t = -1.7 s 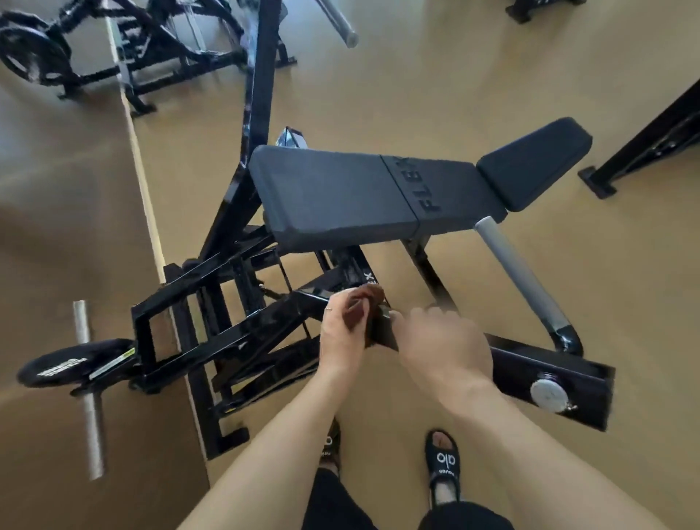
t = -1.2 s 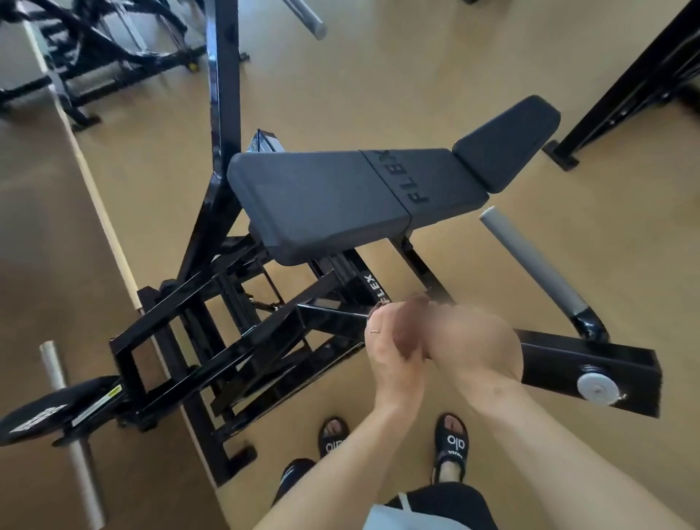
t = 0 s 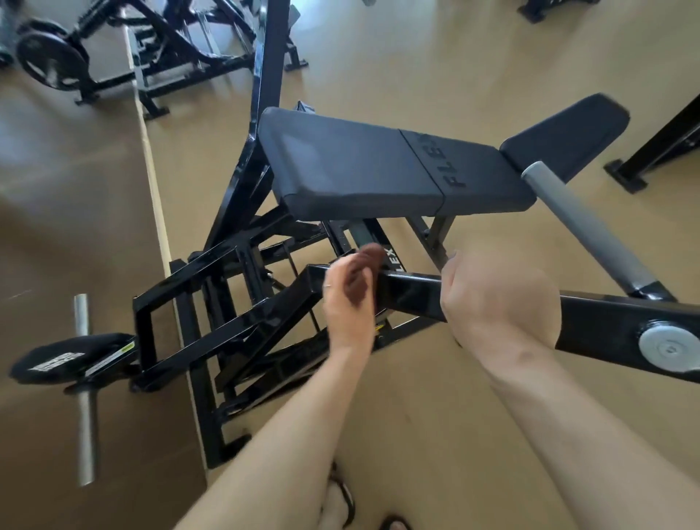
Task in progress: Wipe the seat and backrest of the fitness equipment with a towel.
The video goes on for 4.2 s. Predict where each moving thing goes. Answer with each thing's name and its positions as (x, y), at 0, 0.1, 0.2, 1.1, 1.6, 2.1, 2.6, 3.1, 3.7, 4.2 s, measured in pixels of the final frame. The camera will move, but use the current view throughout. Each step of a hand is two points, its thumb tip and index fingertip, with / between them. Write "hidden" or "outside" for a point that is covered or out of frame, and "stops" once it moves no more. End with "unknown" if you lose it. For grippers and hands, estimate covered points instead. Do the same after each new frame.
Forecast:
brown towel: (362, 273) (337, 267) (340, 268) (279, 298) (250, 335) (232, 367) (228, 372) (221, 372) (210, 364) (232, 367)
left hand: (365, 274)/(371, 260) (342, 264)/(344, 256) (348, 265)/(349, 254) (280, 294)/(280, 284) (249, 335)/(250, 325) (231, 363)/(231, 359) (230, 367)/(230, 364) (220, 370)/(222, 369) (208, 366)/(212, 364) (237, 366)/(230, 355)
right hand: (476, 250)/(482, 300) (472, 251)/(482, 299) (474, 252)/(484, 299) (286, 276)/(309, 274) (266, 308)/(288, 289) (254, 316)/(276, 319) (247, 326)/(272, 319) stops

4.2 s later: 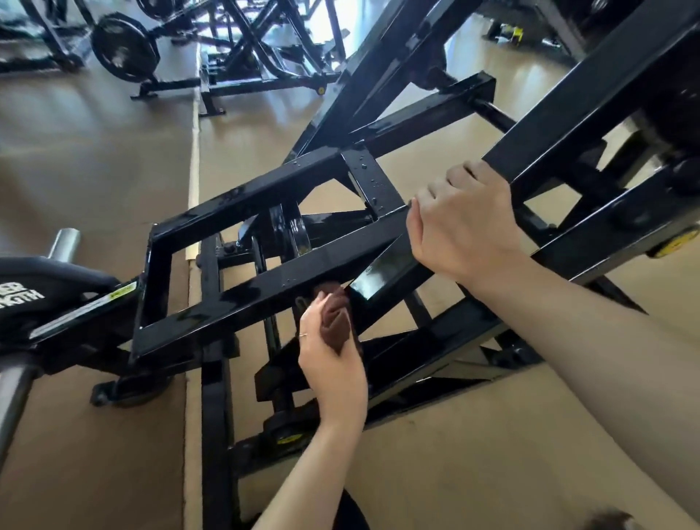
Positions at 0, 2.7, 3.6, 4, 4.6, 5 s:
brown towel: (334, 317) (553, 266) (661, 212) outside outside outside
left hand: (347, 315)/(333, 292) (560, 269)/(550, 242) (671, 224)/(664, 194) outside outside outside
right hand: (420, 191)/(446, 214) (682, 273)/(675, 220) outside outside outside outside

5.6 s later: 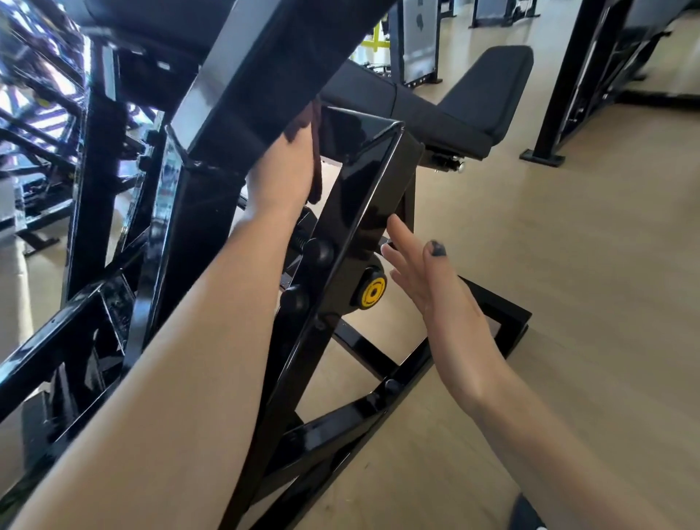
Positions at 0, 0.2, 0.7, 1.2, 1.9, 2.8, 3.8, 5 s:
brown towel: (310, 137) (321, 136) (353, 144) (396, 123) (338, 294) (192, 511) outside outside
left hand: (296, 111)/(305, 129) (325, 134)/(336, 113) (347, 164)/(356, 108) (388, 130)/(392, 85) (351, 334)/(354, 296) (203, 510)/(198, 482) outside outside
right hand: (437, 236)/(394, 207) (435, 232)/(387, 209) (427, 239)/(379, 221) (413, 249)/(382, 215) (388, 286)/(359, 256) (217, 470)/(209, 415) (200, 430)/(243, 405) outside

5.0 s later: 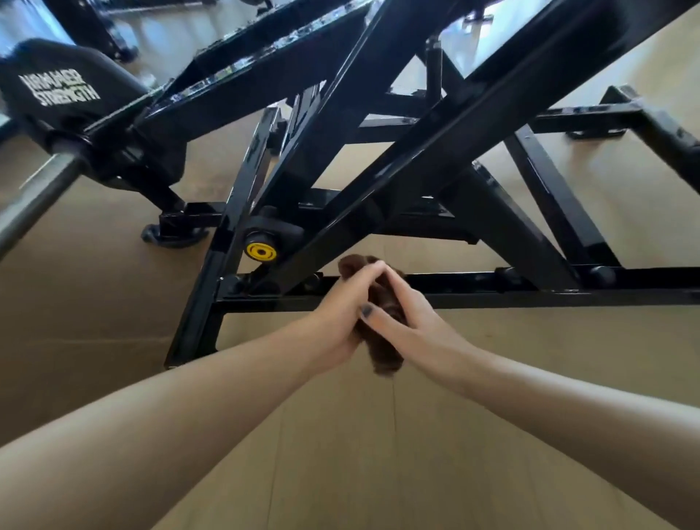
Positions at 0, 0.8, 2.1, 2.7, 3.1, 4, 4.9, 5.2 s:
brown towel: (380, 315) (341, 287) (379, 288) (378, 289) (378, 288) (378, 289) (427, 287) (345, 289)
left hand: (383, 265)/(391, 279) (364, 229)/(330, 208) (340, 299)/(364, 255) (331, 287)/(345, 270) (331, 288)/(339, 284) (319, 293)/(333, 275) (318, 321)/(318, 296) (313, 325)/(312, 303)
right hand: (359, 303)/(366, 259) (316, 307)/(317, 273) (380, 314)/(377, 276) (381, 310)/(374, 274) (381, 311)/(375, 273) (381, 312)/(375, 274) (426, 315)/(422, 274) (350, 310)/(338, 273)

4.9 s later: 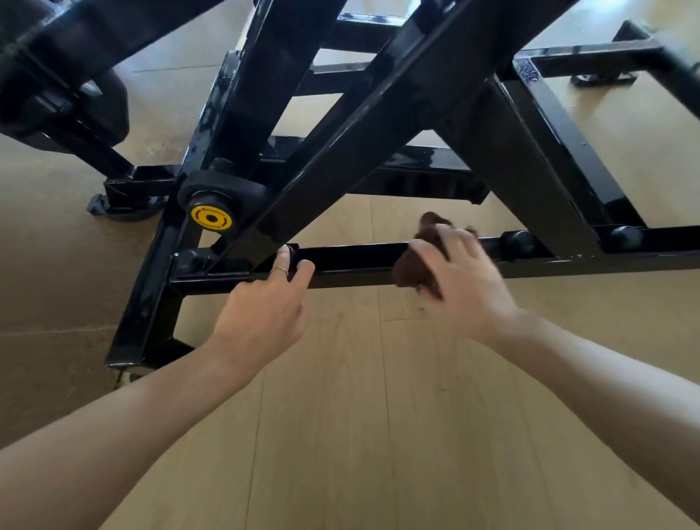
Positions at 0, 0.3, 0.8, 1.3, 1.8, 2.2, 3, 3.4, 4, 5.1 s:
brown towel: (423, 257) (326, 263) (448, 255) (351, 270) (373, 190) (377, 190) (408, 173) (363, 202) (497, 199) (542, 154)
left hand: (293, 302)/(293, 272) (287, 307)/(285, 281) (287, 305)/(285, 279) (289, 303)/(287, 274) (294, 307)/(293, 282) (299, 309)/(293, 285) (296, 306)/(296, 265) (301, 293)/(314, 244) (375, 247)/(372, 215) (526, 64)/outside
right hand: (422, 290)/(417, 241) (332, 288)/(316, 244) (457, 282)/(450, 245) (365, 287)/(343, 257) (387, 203)/(378, 157) (397, 202)/(383, 159) (425, 196)/(417, 148) (391, 212)/(359, 163) (493, 221)/(507, 141) (520, 193)/(524, 104)

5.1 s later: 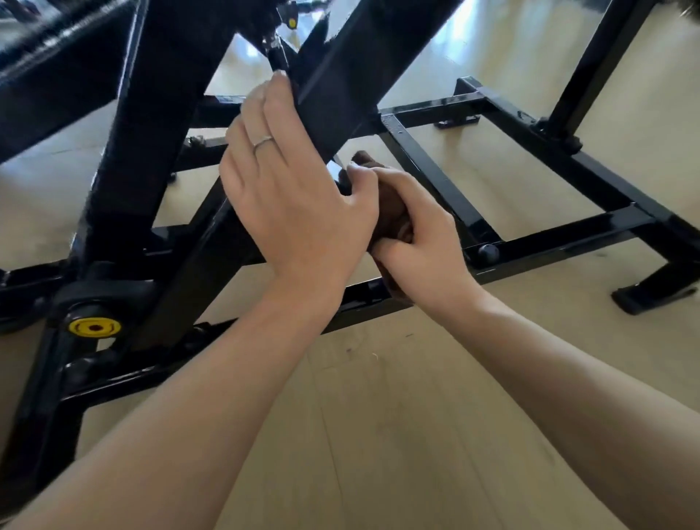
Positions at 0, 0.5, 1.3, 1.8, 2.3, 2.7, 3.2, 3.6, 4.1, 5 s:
brown towel: (388, 216) (405, 244) (427, 241) (457, 258) (487, 289) (563, 245) (494, 266) (494, 269) (543, 257) (603, 231)
left hand: (347, 160)/(275, 85) (334, 170)/(279, 86) (387, 250)/(400, 181) (432, 264)/(403, 217) (436, 263)/(403, 221) (469, 273)/(445, 244) (471, 267)/(449, 243) (473, 268)/(450, 242) (473, 269)/(450, 241) (524, 241)/(497, 246)
right hand: (381, 249)/(364, 180) (405, 241)/(376, 203) (435, 236)/(405, 207) (464, 259)/(451, 240) (505, 282)/(487, 270) (579, 244)/(551, 218) (482, 277)/(478, 234) (490, 248)/(490, 238) (545, 241)/(546, 234) (606, 209)/(612, 207)

